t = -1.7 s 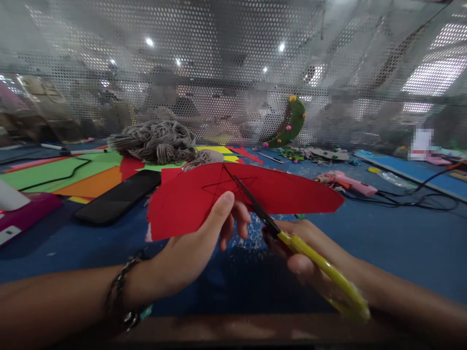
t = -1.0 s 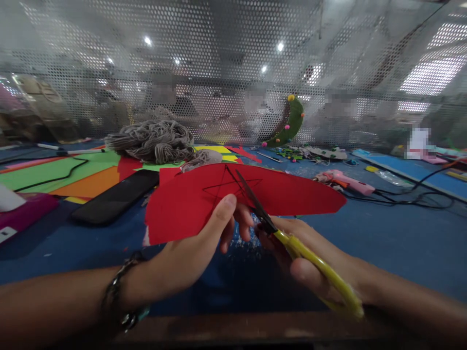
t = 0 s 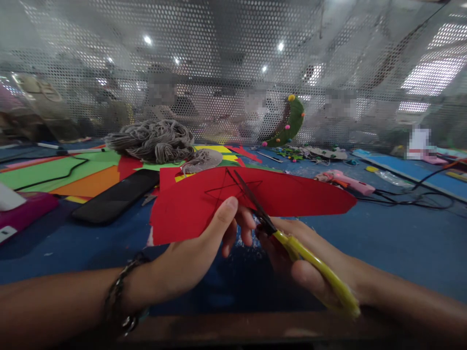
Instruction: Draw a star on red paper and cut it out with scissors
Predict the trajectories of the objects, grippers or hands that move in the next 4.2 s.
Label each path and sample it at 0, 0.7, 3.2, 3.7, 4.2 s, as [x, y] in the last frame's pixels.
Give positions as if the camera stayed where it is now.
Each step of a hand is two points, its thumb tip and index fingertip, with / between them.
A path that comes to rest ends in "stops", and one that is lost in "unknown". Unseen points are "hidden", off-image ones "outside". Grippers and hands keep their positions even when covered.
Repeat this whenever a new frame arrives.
yellow and red handled scissors: [283, 238] [295, 215] hidden hidden [286, 226]
red paper with drawn star: [232, 194] [236, 191] [251, 206] stops
left hand: [241, 194]/[250, 229] [185, 155]/[222, 186] [250, 211]/[249, 261] [248, 206]/[240, 257] [247, 204]/[243, 256]
right hand: [303, 276]/[251, 246] [309, 221]/[310, 253] unknown

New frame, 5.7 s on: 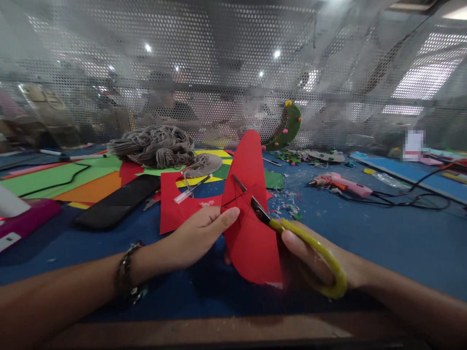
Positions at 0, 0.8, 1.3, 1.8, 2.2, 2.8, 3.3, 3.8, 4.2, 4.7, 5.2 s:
yellow and red handled scissors: [281, 227] [283, 226] [284, 221] [286, 211] [294, 199] [291, 226] [311, 222] [305, 178] [282, 176] [282, 183] [273, 190]
red paper with drawn star: [248, 209] [253, 216] [242, 218] [230, 204] [220, 211] [237, 199] [209, 178] [213, 211] [226, 206] [228, 188] [208, 170]
pointed red paper offcut: hidden hidden hidden hidden [281, 162] [266, 214] [233, 225] stops
left hand: [249, 211]/[240, 254] [255, 222]/[254, 253] [251, 214]/[246, 232] [232, 201]/[233, 204] [229, 204]/[228, 210] [231, 193]/[226, 214] [209, 171]/[207, 178] [223, 203]/[218, 206] [230, 193]/[232, 197] [247, 202]/[239, 226] [229, 182]/[227, 200]
right hand: [275, 231]/[273, 270] [274, 229]/[277, 264] [278, 217]/[291, 255] [280, 207]/[291, 243] [289, 191]/[295, 229] [286, 222]/[313, 255] [314, 219]/[329, 252] [279, 193]/[294, 201] [258, 198]/[277, 192] [253, 197]/[273, 197] [276, 191]/[271, 217]

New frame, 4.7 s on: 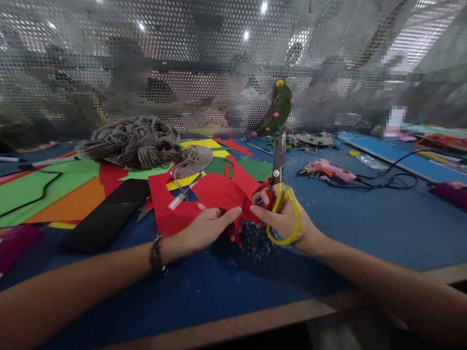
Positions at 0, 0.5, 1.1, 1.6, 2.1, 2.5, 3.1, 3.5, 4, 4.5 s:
yellow and red handled scissors: [279, 191] [270, 202] [265, 220] [265, 222] [265, 223] [266, 223] [266, 222] [267, 223] [268, 223] [273, 226]
red paper with drawn star: [225, 197] [202, 182] [185, 173] [190, 179] [191, 180] [191, 180] [191, 181] [191, 181] [192, 176] [192, 169]
left hand: [244, 211]/[239, 235] [225, 193]/[224, 213] [220, 183]/[223, 206] [228, 194]/[236, 218] [228, 194]/[240, 217] [233, 193]/[232, 217] [232, 194]/[232, 217] [231, 194]/[232, 217] [226, 193]/[229, 219] [227, 193]/[227, 221]
right hand: [251, 207]/[269, 205] [275, 208]/[269, 225] [278, 247]/[259, 242] [281, 244]/[263, 244] [282, 244]/[269, 243] [286, 245]/[266, 244] [283, 244]/[268, 244] [278, 239]/[270, 246] [274, 238]/[274, 245] [300, 250]/[273, 249]

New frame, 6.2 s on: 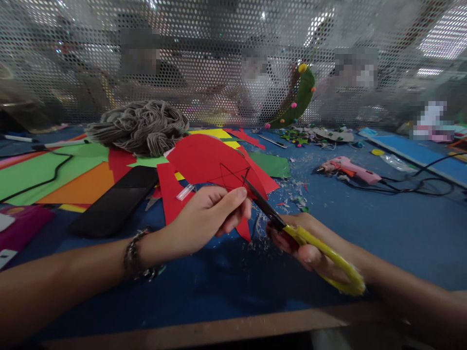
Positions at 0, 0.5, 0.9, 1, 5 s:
red paper with drawn star: [210, 163] [212, 167] [211, 165] [213, 168] [233, 194]
left hand: [244, 191]/[245, 222] [247, 195]/[246, 230] [248, 197]/[248, 231] [250, 199]/[250, 232] [254, 201]/[276, 235]
right hand: [314, 263]/[297, 251] [322, 273]/[289, 251] [322, 274]/[285, 251] [320, 275]/[277, 252] unknown

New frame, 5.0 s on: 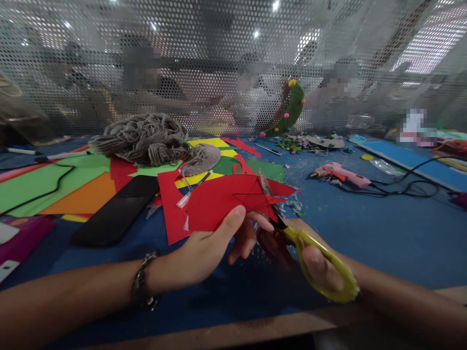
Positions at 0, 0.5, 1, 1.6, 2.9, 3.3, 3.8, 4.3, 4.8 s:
yellow and red handled scissors: hidden [287, 231] [286, 228] [285, 229] [286, 225] [285, 225] [276, 234] [280, 235] [280, 234]
red paper with drawn star: [230, 199] [229, 199] [229, 198] [229, 197] [219, 172] [217, 174] [213, 194] [220, 201] [218, 200]
left hand: [249, 205]/[270, 236] [248, 203]/[268, 232] [248, 201]/[269, 230] [244, 202]/[267, 231] [228, 182]/[228, 218] [234, 188]/[228, 226] [249, 200]/[260, 235] [253, 210]/[261, 248] [251, 208]/[264, 243]

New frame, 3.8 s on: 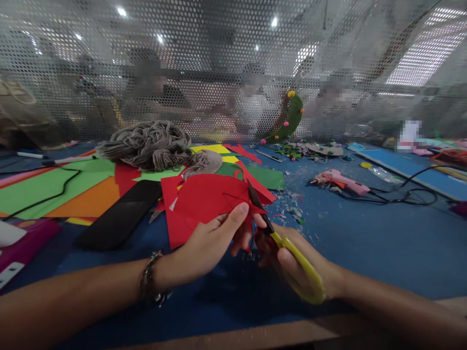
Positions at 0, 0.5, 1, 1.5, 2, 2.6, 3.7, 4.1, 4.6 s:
yellow and red handled scissors: [277, 239] [281, 240] [281, 239] [285, 236] [288, 237] [292, 243] stops
red paper with drawn star: [217, 199] [223, 207] [221, 205] [223, 182] [232, 165] [248, 164] stops
left hand: [251, 206]/[261, 240] [255, 215]/[263, 253] [253, 213]/[266, 248] [246, 205]/[252, 236] [238, 194]/[240, 216] [243, 201]/[236, 228] [245, 203]/[242, 230] stops
right hand: [282, 255]/[260, 252] [284, 255]/[264, 254] [280, 249]/[263, 252] [283, 247]/[274, 255] [287, 249]/[280, 257] [318, 277]/[284, 260] [332, 292]/[280, 259] [328, 286]/[276, 256] [328, 285]/[276, 258]

